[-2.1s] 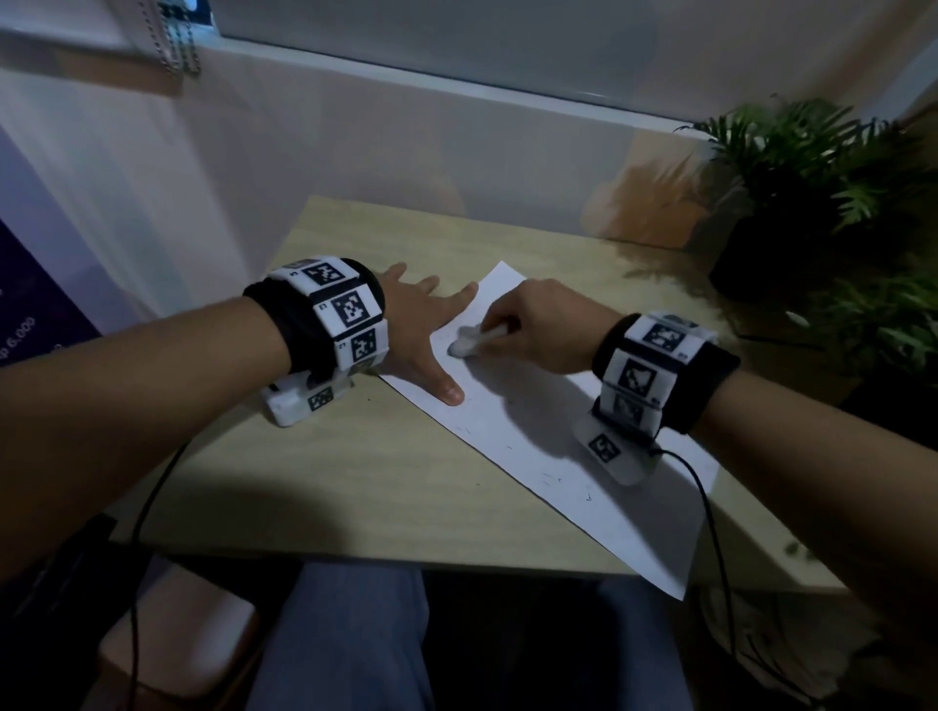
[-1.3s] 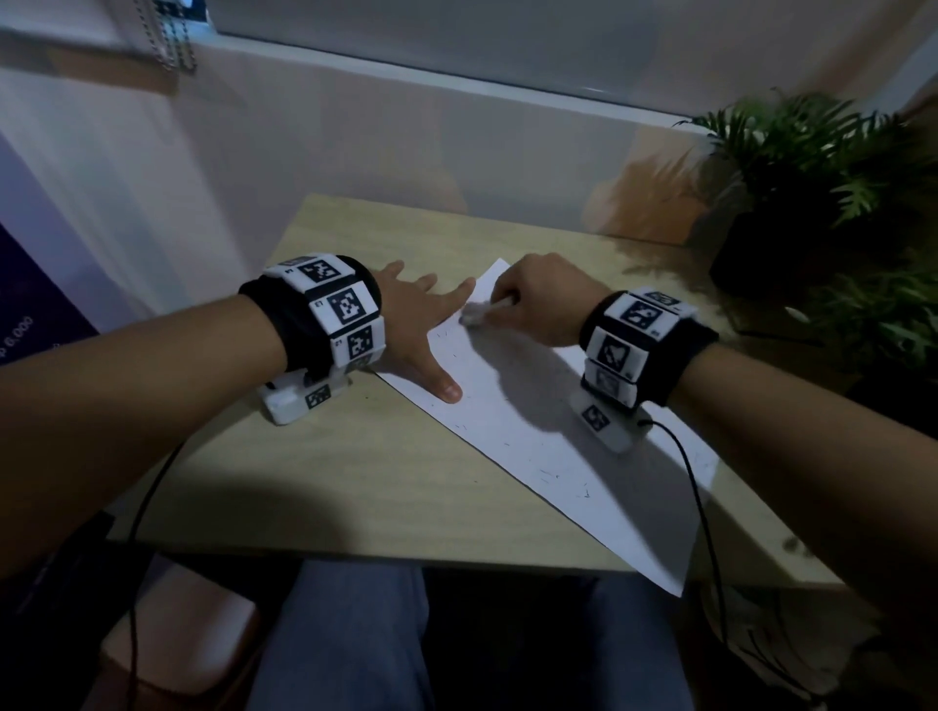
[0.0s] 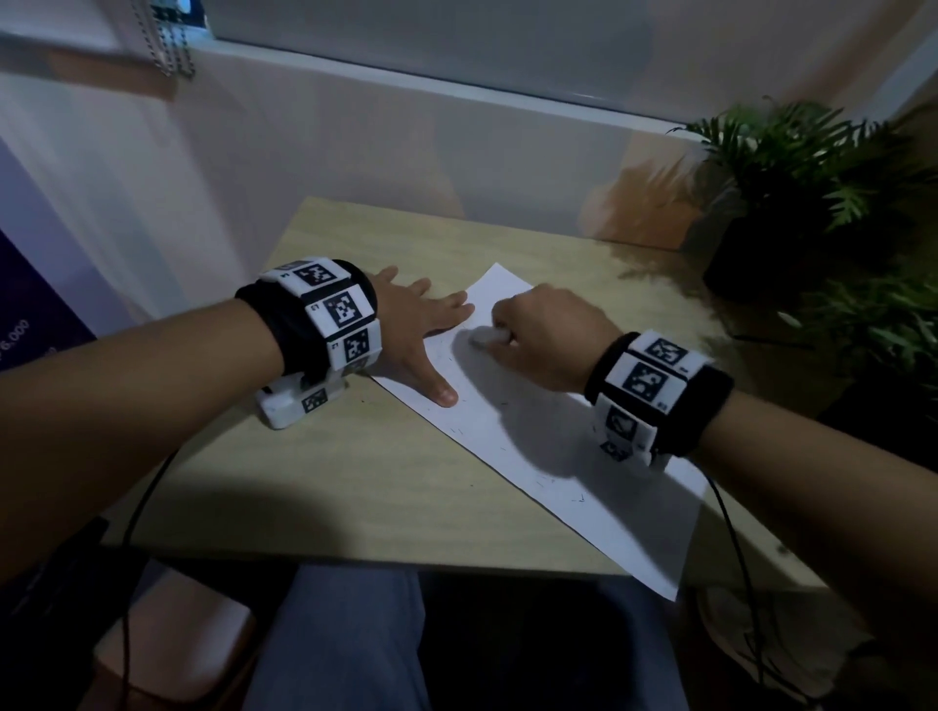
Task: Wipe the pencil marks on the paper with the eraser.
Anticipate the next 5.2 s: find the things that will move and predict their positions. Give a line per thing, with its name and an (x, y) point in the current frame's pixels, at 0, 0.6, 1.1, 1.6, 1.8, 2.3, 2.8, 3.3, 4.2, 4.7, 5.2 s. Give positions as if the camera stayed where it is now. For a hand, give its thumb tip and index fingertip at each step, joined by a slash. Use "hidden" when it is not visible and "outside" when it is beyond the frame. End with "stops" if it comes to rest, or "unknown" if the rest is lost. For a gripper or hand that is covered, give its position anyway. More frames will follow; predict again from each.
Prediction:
white eraser: (487, 337) (490, 315) (462, 360) (473, 328) (452, 359) (474, 311) (519, 304) (483, 344) (522, 332) (507, 359) (548, 330)
left hand: (464, 397)/(470, 302) (467, 398)/(471, 301) (466, 403)/(471, 299) (458, 412)/(475, 305) (457, 415)/(477, 310) (461, 397)/(469, 287) (463, 390)/(470, 291) (468, 394)/(470, 300) (463, 393)/(470, 301) (466, 393)/(469, 303) (470, 397)/(470, 303)
right hand: (482, 331)/(519, 341) (477, 310)/(527, 322) (456, 361)/(491, 366) (453, 331)/(492, 335) (440, 354)/(462, 357) (465, 314)/(495, 317) (521, 299)/(543, 296) (492, 342)/(514, 334) (512, 323)/(557, 337) (511, 358)/(533, 356) (543, 321)/(586, 332)

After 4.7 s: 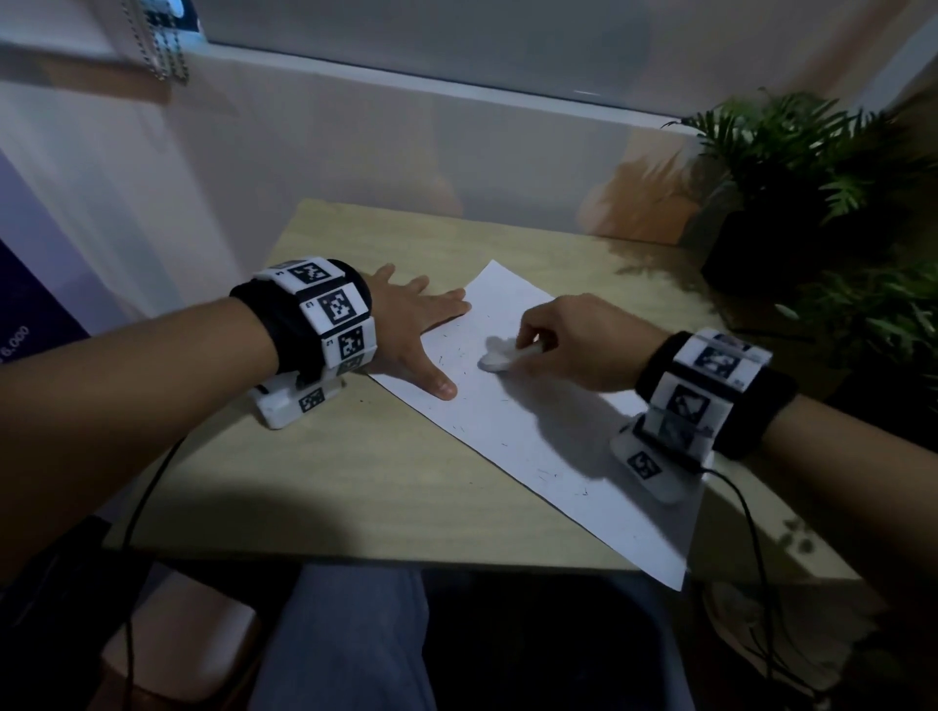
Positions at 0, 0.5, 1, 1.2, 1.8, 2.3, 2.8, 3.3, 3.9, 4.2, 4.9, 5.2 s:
white eraser: (504, 356) (544, 327) (485, 333) (516, 308) (493, 308) (507, 301) (527, 306) (504, 338) (492, 319) (526, 319) hidden hidden
left hand: (463, 391)/(465, 301) (467, 395)/(466, 302) (463, 393)/(464, 284) (464, 392)/(471, 295) (465, 386)/(466, 291) (465, 382)/(467, 292) (464, 381)/(467, 293) (464, 384)/(466, 298) (467, 387)/(467, 294) (468, 387)/(472, 306) (438, 388)/(458, 311) (439, 387)/(453, 311)
right hand: (507, 355)/(530, 353) (540, 318)/(583, 328) (477, 327)/(521, 334) (511, 314)/(539, 310) (492, 314)/(523, 310) (497, 304)/(538, 307) (519, 300)/(555, 305) (504, 336)/(534, 334) (489, 317)/(524, 318) (531, 319)/(555, 319) (641, 287)/(661, 272) (581, 360)/(612, 350)

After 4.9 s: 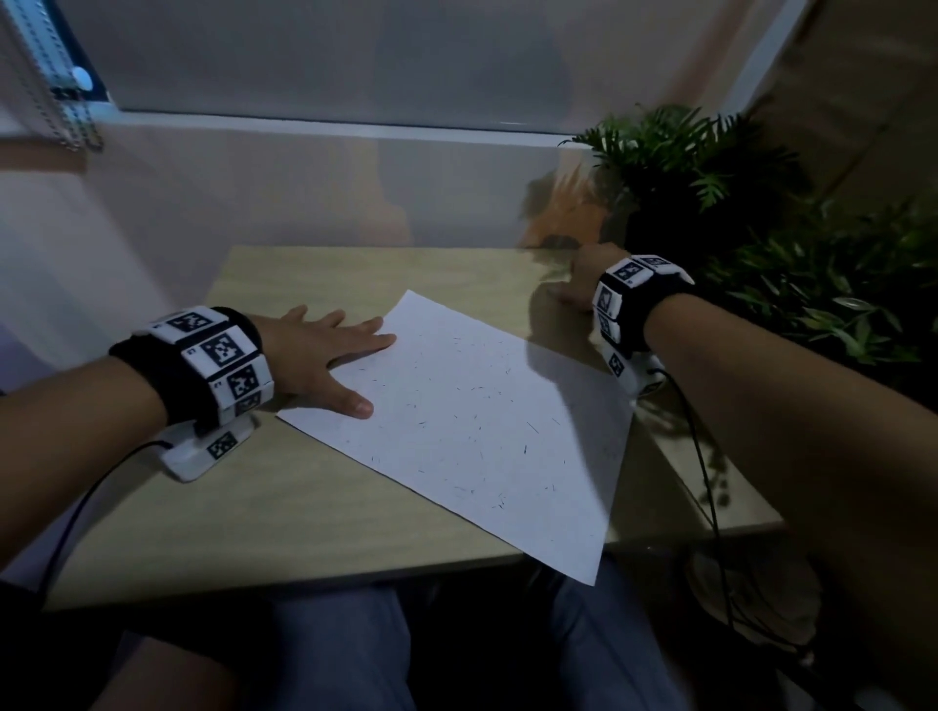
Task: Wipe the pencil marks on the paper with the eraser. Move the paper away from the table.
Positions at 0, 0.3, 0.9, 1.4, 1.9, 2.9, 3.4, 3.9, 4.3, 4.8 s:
white sheet of paper: (469, 419) (469, 419) (433, 386) (360, 324) (351, 297) (368, 272) (399, 247) (428, 270) (482, 309) (541, 325)
white eraser: hidden hidden hidden hidden (574, 304) (574, 304) (565, 250) (560, 217) (504, 292) (520, 294)
dark eraser dust: (476, 432) (476, 432) (438, 396) (402, 349) (399, 449) stops
left hand: (377, 409)/(392, 335) (377, 408)/(389, 335) (346, 351)/(328, 309) (197, 231)/(186, 237) (153, 226)/(149, 231) (185, 244)/(155, 267) (239, 184)/(236, 202) (320, 194)/(321, 203) (418, 219)/(429, 220) (411, 293)/(411, 293)
right hand: (560, 290)/(578, 275) (512, 364)/(541, 351) (480, 292)/(490, 284) (440, 227)/(454, 207) (517, 199)/(534, 205) (515, 210)/(529, 222) unknown

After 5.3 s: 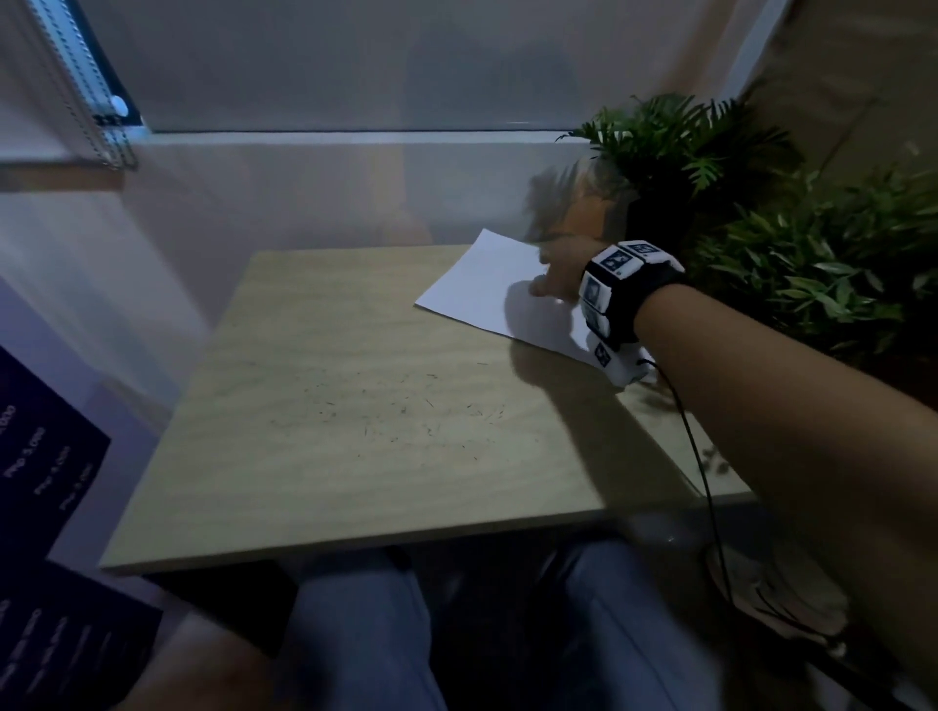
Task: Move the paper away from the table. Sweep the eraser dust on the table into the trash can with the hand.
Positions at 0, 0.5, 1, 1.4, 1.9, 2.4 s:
dark eraser dust: (410, 410) (410, 410) (392, 409) (384, 409) stops

